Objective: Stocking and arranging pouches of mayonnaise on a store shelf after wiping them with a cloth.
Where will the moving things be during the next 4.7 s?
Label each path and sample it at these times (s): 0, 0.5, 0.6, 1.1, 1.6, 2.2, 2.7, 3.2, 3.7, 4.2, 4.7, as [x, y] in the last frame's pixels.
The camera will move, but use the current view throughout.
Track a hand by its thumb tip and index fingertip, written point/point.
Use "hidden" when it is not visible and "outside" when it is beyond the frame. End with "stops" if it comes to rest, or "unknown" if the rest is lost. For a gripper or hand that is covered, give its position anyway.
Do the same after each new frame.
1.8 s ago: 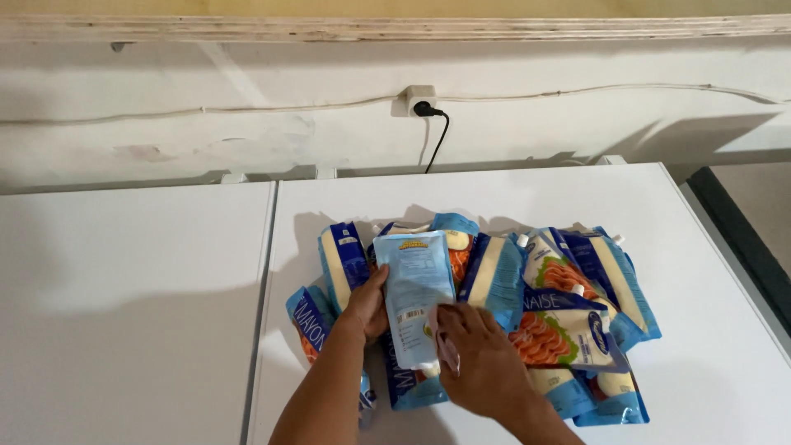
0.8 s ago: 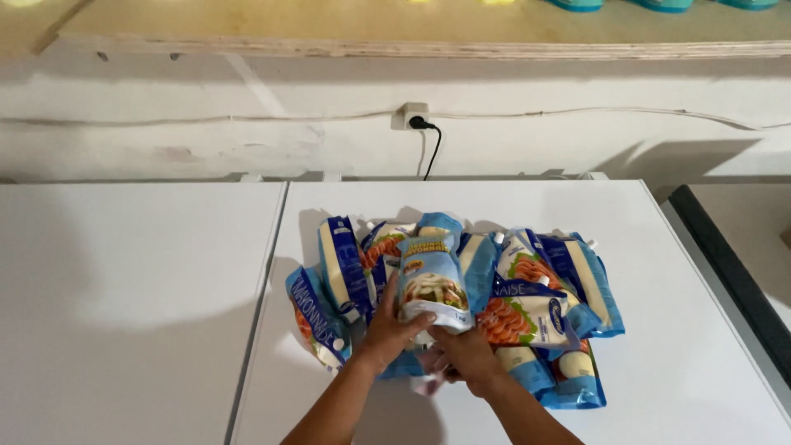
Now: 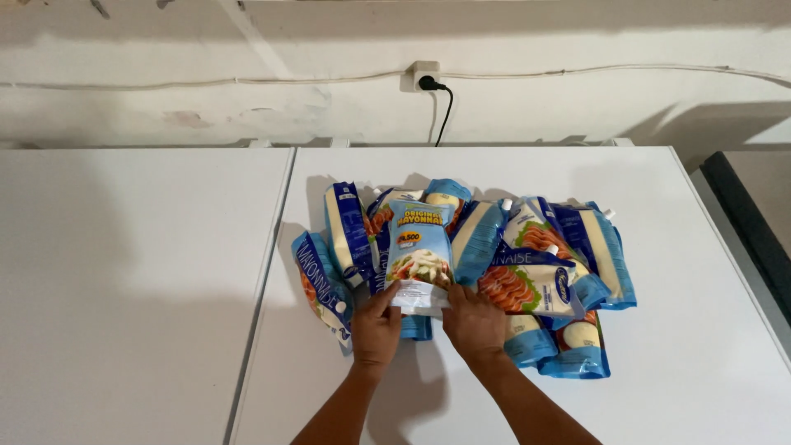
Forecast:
light blue Original Mayonnaise pouch: [419, 256] [417, 263] [416, 263] [416, 285] [418, 241] [402, 106] outside hidden hidden hidden hidden
small pink cloth: [448, 310] [458, 291] [441, 278] [444, 282] [461, 255] [466, 134] outside hidden hidden outside outside
left hand: [395, 306]/[401, 279] [392, 275]/[382, 258] [388, 250]/[388, 244] [383, 254]/[376, 265] [382, 218]/[382, 222] [336, 61]/[339, 65] outside unknown
right hand: [447, 307]/[450, 282] [449, 257]/[451, 261] [448, 239]/[448, 236] [447, 255]/[448, 255] [461, 215]/[458, 221] [460, 63]/[454, 78] outside unknown

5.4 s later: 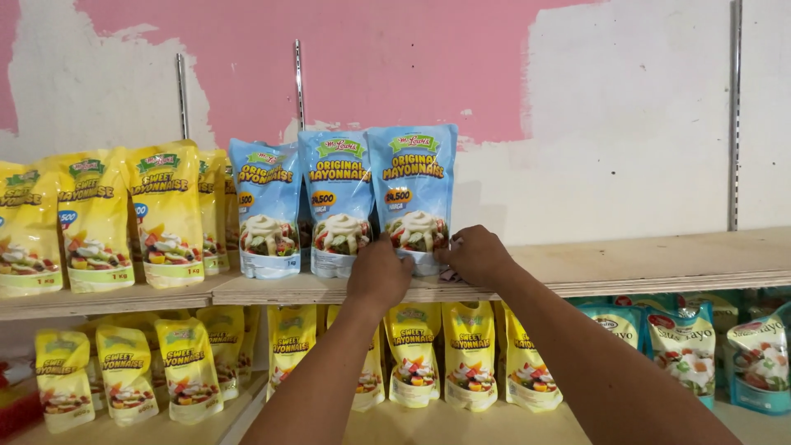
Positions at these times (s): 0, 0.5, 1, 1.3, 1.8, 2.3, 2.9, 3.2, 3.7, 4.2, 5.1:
light blue Original Mayonnaise pouch: [414, 199] [375, 213] stops
small pink cloth: [449, 268] [467, 301] [552, 385] [574, 391] [605, 399] [608, 401] [581, 245] [522, 291] [489, 284] outside [581, 239]
left hand: [411, 259]/[390, 246] [447, 312]/[433, 278] [539, 437]/[525, 401] [572, 444]/[560, 410] [591, 443]/[582, 411] [592, 443]/[583, 415] [574, 250]/[564, 227] [491, 239]/[489, 231] [487, 228]/[482, 230] [489, 242]/[486, 247] [474, 248]/[470, 255]
right hand: [436, 257]/[454, 248] [471, 308]/[466, 290] [540, 425]/[539, 403] [572, 440]/[566, 432] outside outside [572, 250]/[567, 235] [499, 243]/[492, 239] [486, 274]/[476, 277] [663, 203]/[655, 196] [565, 244]/[567, 245]

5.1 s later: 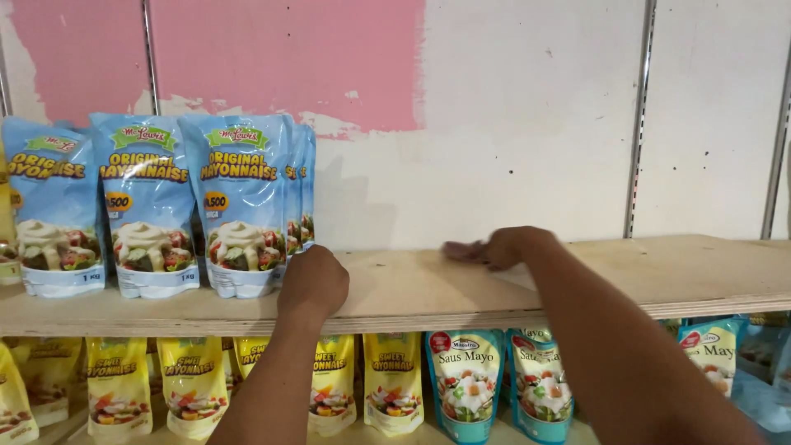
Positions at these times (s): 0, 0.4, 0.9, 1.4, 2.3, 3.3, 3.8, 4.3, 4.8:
small pink cloth: [465, 252] [727, 250] [331, 248] [544, 236] [680, 245] outside [462, 263] [478, 253] [493, 244]
left hand: [329, 267]/[327, 273] [328, 269]/[324, 274] [327, 273]/[326, 273] [330, 275]/[327, 282] [339, 270]/[333, 282] [470, 264]/[450, 274] [447, 271]/[440, 275] [443, 268]/[438, 275] [441, 271]/[435, 279]
right hand: [445, 258]/[452, 257] [630, 206]/[650, 225] [356, 263]/[337, 256] [519, 231]/[515, 221] [694, 258]/[649, 247] outside [468, 281]/[450, 270] [671, 218]/[659, 205] [511, 253]/[514, 262]

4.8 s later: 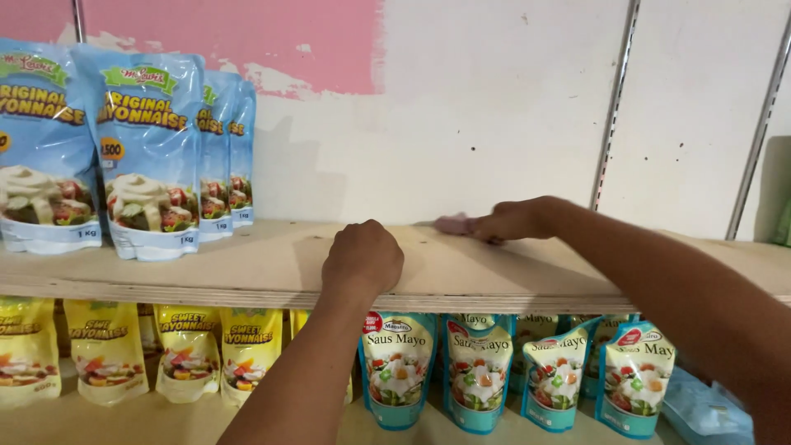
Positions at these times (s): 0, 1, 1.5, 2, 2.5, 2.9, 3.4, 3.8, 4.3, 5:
small pink cloth: [456, 225] outside [534, 244] [676, 209] [421, 410] outside outside outside outside outside
left hand: [380, 250]/[376, 258] [387, 245]/[385, 253] [387, 244]/[385, 251] [383, 218]/[379, 224] outside/[411, 417] outside outside outside outside outside
right hand: [473, 236]/[479, 246] [790, 247]/[751, 247] [563, 242]/[542, 241] [686, 210]/[676, 196] [450, 400]/[447, 399] outside outside outside outside outside

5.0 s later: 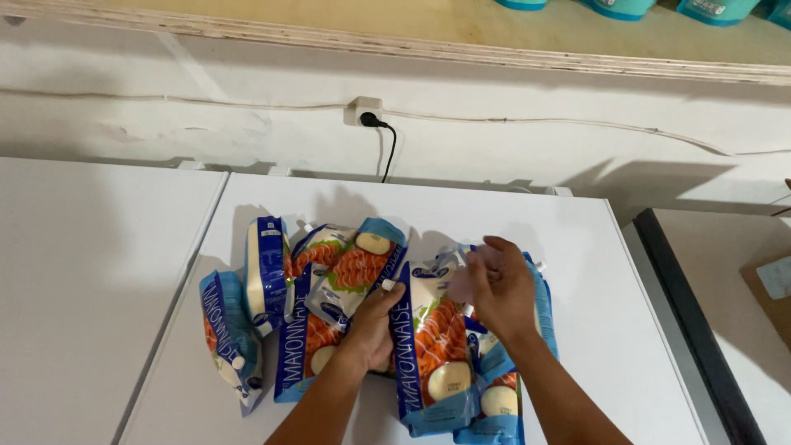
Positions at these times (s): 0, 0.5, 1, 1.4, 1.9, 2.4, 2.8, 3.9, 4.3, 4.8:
small pink cloth: [471, 276] hidden hidden hidden [433, 335] [427, 349] [423, 358] [429, 357] [431, 355] [443, 352]
dark blue and white Mazzoni mayonnaise spout pouch: [434, 346] [438, 341] [437, 311] [375, 279] [381, 297] [389, 287] [403, 292] [398, 287] [408, 294] [405, 292]
left hand: [404, 284]/[412, 285] [418, 284]/[429, 281] [418, 285]/[411, 268] [346, 265]/[382, 248] [329, 261]/[392, 254] [374, 259]/[397, 274] [393, 290]/[386, 300] [395, 323]/[385, 289] [382, 325]/[383, 293] [382, 331]/[383, 300]
right hand: [467, 260]/[478, 248] [510, 248]/[454, 254] [480, 237]/[464, 269] [386, 313]/[372, 278] [419, 329]/[431, 304] [423, 334]/[426, 318] [432, 320]/[426, 332] [424, 328]/[435, 326] [430, 332]/[439, 333] [431, 333]/[440, 318]

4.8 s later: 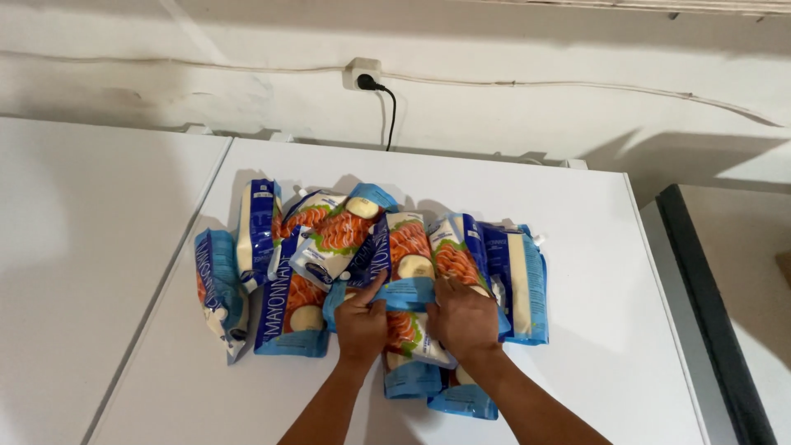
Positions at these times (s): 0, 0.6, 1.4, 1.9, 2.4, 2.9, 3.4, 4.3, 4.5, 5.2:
small pink cloth: [439, 325] [453, 322] [440, 310] [456, 308] [453, 295] [482, 216] [492, 28] hidden hidden outside
dark blue and white Mazzoni mayonnaise spout pouch: [403, 262] [401, 281] [387, 288] [407, 282] [413, 267] [440, 179] outside hidden hidden hidden
left hand: [381, 301]/[384, 271] [393, 279]/[385, 292] [364, 253]/[358, 266] [374, 247]/[385, 239] [373, 228]/[379, 225] [388, 136]/[391, 129] outside unknown
right hand: [430, 306]/[440, 292] [451, 280]/[447, 290] [415, 265]/[412, 275] [445, 259]/[434, 252] [458, 249]/[449, 254] [498, 168]/[487, 171] outside unknown

